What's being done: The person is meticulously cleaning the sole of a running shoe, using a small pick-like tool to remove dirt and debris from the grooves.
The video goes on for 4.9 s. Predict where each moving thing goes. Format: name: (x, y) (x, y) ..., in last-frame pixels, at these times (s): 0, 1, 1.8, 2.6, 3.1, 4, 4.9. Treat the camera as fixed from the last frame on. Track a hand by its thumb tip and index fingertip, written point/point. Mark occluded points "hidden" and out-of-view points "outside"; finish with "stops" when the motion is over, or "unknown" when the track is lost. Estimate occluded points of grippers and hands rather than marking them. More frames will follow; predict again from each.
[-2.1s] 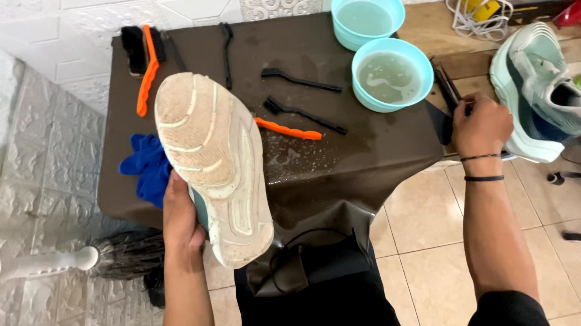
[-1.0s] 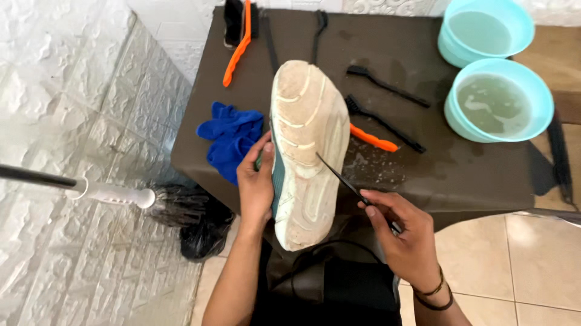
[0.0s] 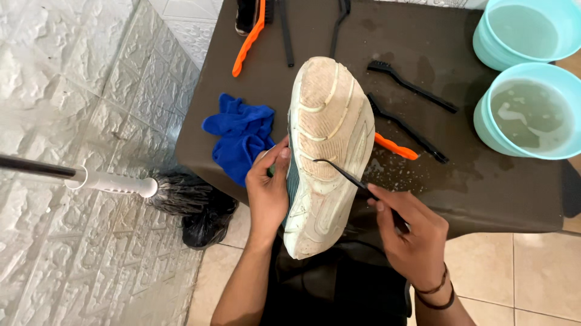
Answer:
teal running shoe with beige sole: (327, 156) (313, 160) (312, 160) (312, 159) (322, 156) (326, 154) (330, 155)
black pick with angled tip: (361, 187) outside outside outside outside hidden hidden
black pick with hooked tip: hidden outside outside outside (440, 207) (348, 224) (347, 220)
left hand: (285, 152)/(289, 137) (285, 152)/(295, 146) (283, 151)/(296, 160) (284, 151)/(295, 146) (284, 149)/(290, 136) stops
right hand: (382, 203)/(372, 189) outside outside outside (440, 212)/(435, 196) (349, 230)/(344, 213) (349, 223)/(345, 210)

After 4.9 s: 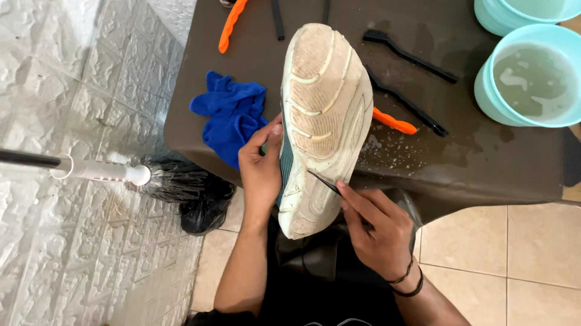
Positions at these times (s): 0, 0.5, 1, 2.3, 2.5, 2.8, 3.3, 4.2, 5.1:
teal running shoe with beige sole: (324, 129) (324, 131) (322, 130) (323, 132) (323, 131) (324, 131) (324, 130) (322, 133) (281, 114)
black pick with hooked tip: (343, 196) (351, 200) (368, 193) (348, 214) (348, 227) (344, 225) (340, 238) (368, 249) (371, 229)
left hand: (278, 127)/(283, 114) (278, 127)/(283, 115) (277, 128)/(281, 115) (278, 128)/(282, 114) (277, 129)/(281, 116) (279, 130)/(283, 116) (279, 130)/(282, 115) (278, 129)/(282, 115) (261, 130)/(238, 116)
right hand: (346, 199)/(341, 185) (352, 202)/(347, 188) (367, 197)/(366, 180) (346, 219)/(346, 199) (345, 231)/(343, 213) (341, 228)/(340, 209) (339, 247)/(335, 227) (364, 250)/(360, 232) (370, 236)/(365, 221)

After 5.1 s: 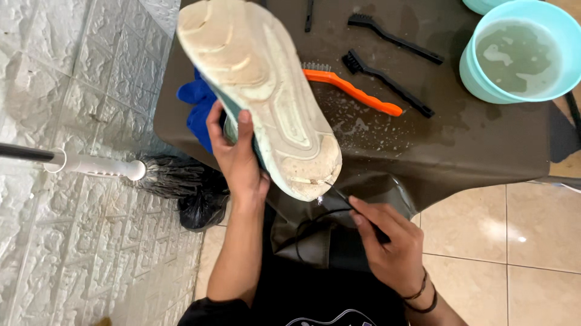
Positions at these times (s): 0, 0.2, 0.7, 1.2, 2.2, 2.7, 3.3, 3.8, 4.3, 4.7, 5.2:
teal running shoe with beige sole: (265, 98) (291, 90) (307, 89) stops
black pick with hooked tip: (358, 208) (367, 196) (367, 183) (373, 185) (369, 186) (364, 190) (358, 194) (359, 194) (355, 197) stops
left hand: (245, 113)/(224, 101) (270, 93)/(245, 73) (286, 86)/(264, 62) (287, 88)/(266, 63) (285, 88)/(265, 64) stops
right hand: (357, 216)/(352, 201) (369, 204)/(361, 185) (380, 187)/(354, 175) (382, 189)/(358, 178) (376, 193)/(357, 180) (372, 195)/(360, 182) (361, 198)/(351, 183) (358, 196)/(350, 180) (352, 200)/(346, 183) (353, 201)/(346, 183) (360, 202)/(351, 188)

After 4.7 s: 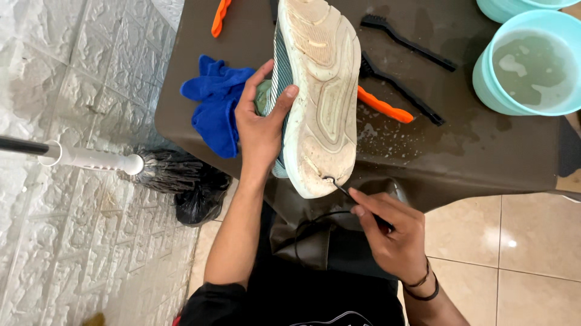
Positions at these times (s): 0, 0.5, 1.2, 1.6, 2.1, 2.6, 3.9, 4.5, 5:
black pick with hooked tip: (363, 205) (364, 207) (371, 201) (368, 203) (361, 198) (371, 182) (361, 204) stops
right hand: (359, 208)/(353, 190) (366, 210)/(358, 195) (375, 207)/(364, 191) (372, 203)/(360, 191) (364, 198)/(353, 189) (376, 184)/(360, 176) (368, 211)/(358, 198) stops

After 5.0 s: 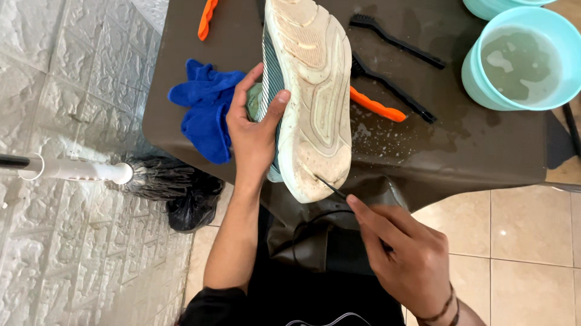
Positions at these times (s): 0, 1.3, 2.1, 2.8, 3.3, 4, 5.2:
black pick with hooked tip: (358, 206) (359, 201) (347, 194) (348, 188) (351, 170) (436, 132) (372, 165)
right hand: (367, 213)/(353, 200) (362, 209)/(352, 191) (358, 204)/(340, 186) (350, 198)/(337, 177) (352, 183)/(339, 155) (441, 145)/(432, 115) (378, 170)/(369, 158)

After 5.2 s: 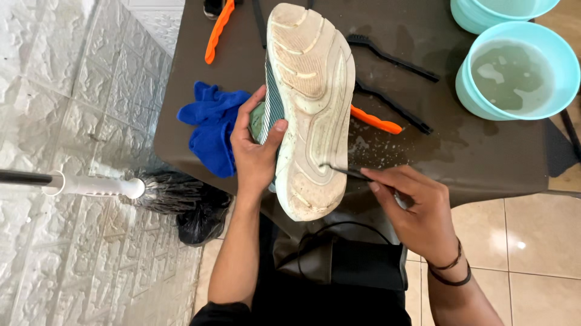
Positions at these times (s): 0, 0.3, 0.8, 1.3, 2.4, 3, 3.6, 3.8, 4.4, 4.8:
black pick with hooked tip: (368, 178) (383, 165) (382, 162) (388, 137) (383, 139) (377, 169) (392, 170) (374, 154) (385, 229) (371, 196)
right hand: (373, 183)/(364, 172) (391, 167)/(381, 154) (389, 167)/(380, 156) (393, 146)/(386, 136) (389, 150)/(383, 129) (379, 194)/(374, 167) (391, 189)/(388, 164) (378, 170)/(375, 146) (381, 243)/(372, 212) (377, 213)/(368, 186)

